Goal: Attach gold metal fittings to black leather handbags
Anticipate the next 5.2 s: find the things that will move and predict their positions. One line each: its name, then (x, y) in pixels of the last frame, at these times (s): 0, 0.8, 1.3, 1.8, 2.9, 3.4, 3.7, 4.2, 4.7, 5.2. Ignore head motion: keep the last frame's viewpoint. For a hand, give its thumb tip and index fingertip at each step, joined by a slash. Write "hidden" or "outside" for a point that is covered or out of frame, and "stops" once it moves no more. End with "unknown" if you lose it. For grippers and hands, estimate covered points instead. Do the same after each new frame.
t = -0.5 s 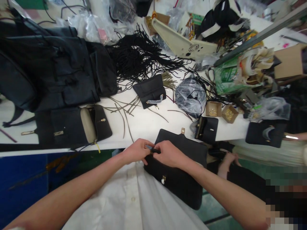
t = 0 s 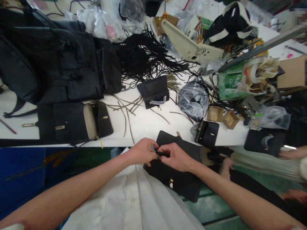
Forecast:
black leather handbag with gold clasp: (176, 169) (177, 182) (169, 172) (167, 169) (164, 166) (163, 163) (163, 164) stops
left hand: (155, 157)/(159, 154) (158, 159)/(161, 164) (157, 161)/(160, 163) (159, 159)/(161, 161) (163, 159)/(166, 160) (160, 156)/(164, 159) (160, 156)/(163, 159) (159, 156)/(162, 157) stops
right hand: (161, 159)/(160, 161) (164, 164)/(166, 166) (160, 164)/(164, 166) (162, 162)/(163, 163) (166, 159)/(168, 156) (166, 158)/(167, 161) (166, 158)/(165, 161) (164, 158)/(164, 162) stops

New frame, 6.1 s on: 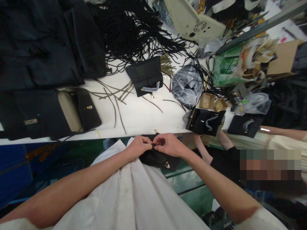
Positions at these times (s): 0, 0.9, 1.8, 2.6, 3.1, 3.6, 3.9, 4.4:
black leather handbag with gold clasp: (158, 155) (154, 150) (152, 129) (153, 127) (154, 126) (153, 127) (152, 128) (155, 133)
left hand: (151, 147)/(151, 150) (150, 145)/(150, 149) (145, 130)/(146, 134) unknown
right hand: (157, 148)/(154, 145) (156, 147)/(155, 148) (148, 133)/(146, 132) (207, 102)/(209, 103) (205, 104)/(208, 105) unknown

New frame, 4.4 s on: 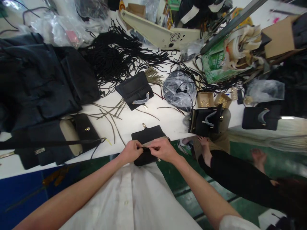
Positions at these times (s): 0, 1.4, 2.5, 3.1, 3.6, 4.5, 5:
black leather handbag with gold clasp: (149, 144) (143, 144) (142, 144) (143, 144) (143, 144) (143, 143) (141, 137)
left hand: (141, 150)/(142, 151) (144, 149)/(141, 153) (145, 148)/(140, 153) (145, 150)/(141, 153) (144, 153)/(140, 155) (138, 158)/(139, 159) (130, 147)/(135, 146)
right hand: (150, 149)/(146, 150) (145, 150)/(142, 153) (143, 151)/(142, 153) (143, 152)/(142, 153) (143, 154)/(143, 156) (143, 157)/(142, 155) (138, 152)/(136, 150)

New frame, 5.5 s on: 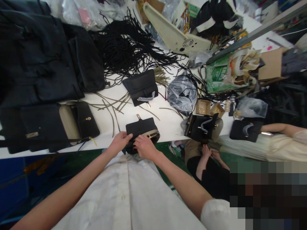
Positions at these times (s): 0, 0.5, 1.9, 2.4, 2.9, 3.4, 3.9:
left hand: (134, 134)/(131, 136) (134, 134)/(132, 134) (130, 129)/(129, 129) (136, 148)/(135, 148) (141, 145)/(141, 139) (137, 146)/(136, 142) (133, 145)/(130, 142)
right hand: (135, 147)/(135, 147) (132, 146)/(132, 144) (152, 144)/(152, 140) (152, 143)/(152, 142) (150, 143)/(151, 139) stops

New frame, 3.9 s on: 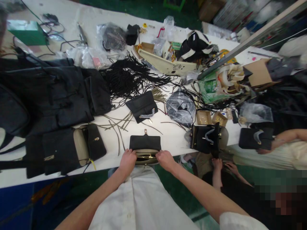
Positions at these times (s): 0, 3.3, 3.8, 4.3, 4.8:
black leather handbag with gold clasp: (145, 150) (123, 68) stops
black leather handbag with wrapped handle: (142, 107) (142, 107) (143, 105) (151, 137) (151, 152)
right hand: (156, 161)/(157, 157) (153, 117)/(155, 116) (152, 106)/(153, 104) (150, 143)/(144, 142) (139, 164)/(139, 161)

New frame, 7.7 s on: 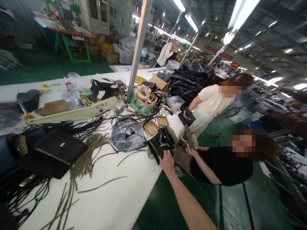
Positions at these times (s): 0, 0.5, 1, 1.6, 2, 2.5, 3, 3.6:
black leather handbag with beige lining: (156, 151) (158, 150) (161, 162) (124, 194) (121, 198) (120, 196) (118, 199) (72, 140)
right hand: (161, 156)/(164, 153) (161, 154)/(163, 150) (170, 154)/(170, 154) (136, 181)/(138, 181) (135, 182)/(137, 179) (121, 181)/(122, 177) (128, 184)/(127, 188) (123, 150)/(121, 149)

